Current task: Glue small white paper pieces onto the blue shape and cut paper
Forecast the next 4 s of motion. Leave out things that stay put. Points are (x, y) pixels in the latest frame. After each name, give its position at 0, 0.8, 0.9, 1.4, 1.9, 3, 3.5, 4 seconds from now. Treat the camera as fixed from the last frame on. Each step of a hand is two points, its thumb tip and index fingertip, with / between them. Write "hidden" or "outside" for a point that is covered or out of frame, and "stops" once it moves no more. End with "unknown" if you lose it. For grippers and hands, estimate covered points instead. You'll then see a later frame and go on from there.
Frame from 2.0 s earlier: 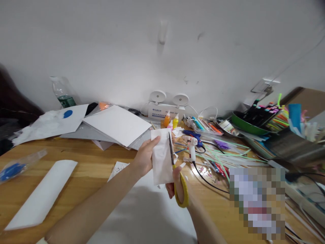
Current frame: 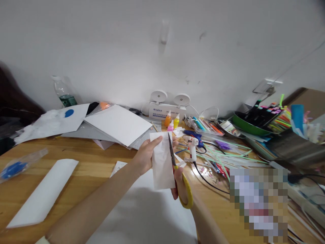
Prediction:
scissors with yellow and red handles: (177, 172) (177, 172) (177, 172) (176, 172) (178, 172) hidden (177, 170) (184, 162)
small folded white paper: (162, 161) (163, 162) (164, 162) (162, 163) (165, 165) (165, 166) (163, 167) (155, 156)
right hand: (177, 169)/(175, 190) (176, 168)/(170, 185) (177, 168)/(171, 187) (176, 166)/(171, 186) (178, 168)/(166, 181) unknown

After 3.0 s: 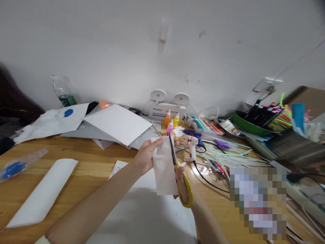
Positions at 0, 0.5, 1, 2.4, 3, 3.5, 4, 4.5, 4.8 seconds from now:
scissors with yellow and red handles: hidden (177, 170) (183, 162) (206, 159) (164, 161) (163, 158) (163, 158) (172, 164) (166, 170)
small folded white paper: (165, 165) (163, 166) (155, 156) (183, 159) (156, 135) (155, 133) (155, 133) (149, 130) (149, 130)
left hand: (164, 138)/(175, 137) (165, 139)/(174, 137) (160, 137)/(166, 135) (187, 165)/(191, 164) (153, 133)/(160, 128) (150, 132)/(159, 128) (151, 131)/(157, 126) (146, 128)/(152, 121) (144, 128)/(152, 121)

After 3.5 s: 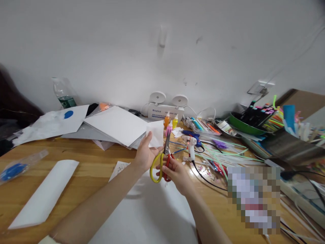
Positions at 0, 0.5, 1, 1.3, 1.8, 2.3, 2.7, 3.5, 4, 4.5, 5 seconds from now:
scissors with yellow and red handles: (164, 157) (164, 158) (173, 164) (166, 169) stops
left hand: (152, 132)/(160, 129) (152, 132)/(158, 127) (147, 129)/(153, 122) (145, 128)/(153, 122) (152, 133)/(160, 127) stops
right hand: (161, 165)/(161, 160) (159, 167)/(160, 163) (162, 167)/(162, 159) (156, 173)/(156, 168) (157, 174)/(156, 171) (158, 175)/(157, 173) (158, 175)/(157, 174) (157, 173)/(159, 177) (157, 171)/(160, 176) (163, 169)/(159, 175) (167, 170)/(159, 175)

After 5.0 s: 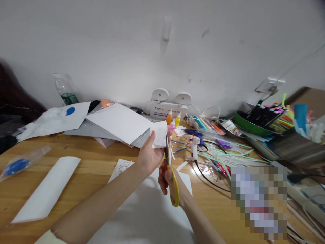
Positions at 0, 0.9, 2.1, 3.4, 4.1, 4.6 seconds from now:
right hand: (169, 170)/(160, 175) (169, 170)/(160, 179) (173, 169)/(161, 179) (161, 175)/(160, 177) (167, 184)/(158, 167) (164, 185)/(158, 179)

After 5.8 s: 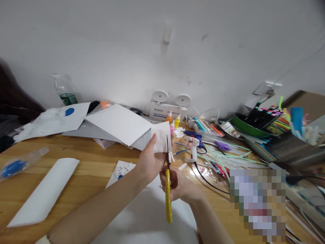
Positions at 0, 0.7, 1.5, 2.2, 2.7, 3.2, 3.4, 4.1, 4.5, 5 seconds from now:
scissors with yellow and red handles: (168, 174) (171, 174) (172, 173) (172, 172) (173, 172) stops
small folded white paper: (161, 137) (162, 139) (161, 139) (161, 138) (162, 139) (163, 139) (164, 141) stops
left hand: (157, 134)/(168, 130) (159, 136)/(168, 130) (158, 135)/(165, 130) (157, 134)/(166, 129) (158, 135)/(167, 128) (159, 135)/(172, 132) (160, 138)/(174, 135) (163, 140)/(177, 140) (163, 140)/(175, 138) (162, 138)/(174, 134)
right hand: (167, 202)/(165, 180) (165, 192)/(166, 181) (165, 183)/(165, 185) (162, 185)/(160, 183) unknown

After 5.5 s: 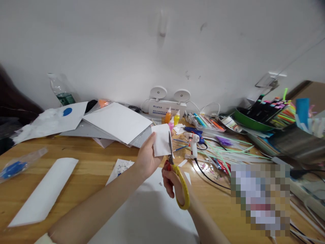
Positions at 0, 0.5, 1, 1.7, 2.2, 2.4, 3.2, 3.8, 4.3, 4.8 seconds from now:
scissors with yellow and red handles: (173, 169) (171, 169) (170, 170) (164, 168) (164, 171) (167, 172) (168, 172) (169, 169) (172, 168) (172, 168)
small folded white paper: (161, 140) (158, 139) (157, 140) (155, 138) (155, 139) (156, 140) (157, 141) (155, 137) (160, 141) (158, 140)
left hand: (157, 132)/(166, 126) (155, 131)/(164, 124) (157, 133)/(165, 125) (154, 130)/(162, 121) (155, 132)/(163, 123) (156, 132)/(163, 124) (157, 134)/(166, 128) (156, 131)/(163, 123) (160, 133)/(167, 126) (158, 132)/(169, 125)
right hand: (163, 171)/(167, 182) (162, 165)/(163, 178) (164, 169)/(159, 179) (172, 189)/(156, 166) (163, 193)/(151, 172) (163, 195)/(152, 178) (162, 189)/(161, 176) (162, 168)/(157, 171) (170, 164)/(163, 172) (175, 163)/(161, 173)

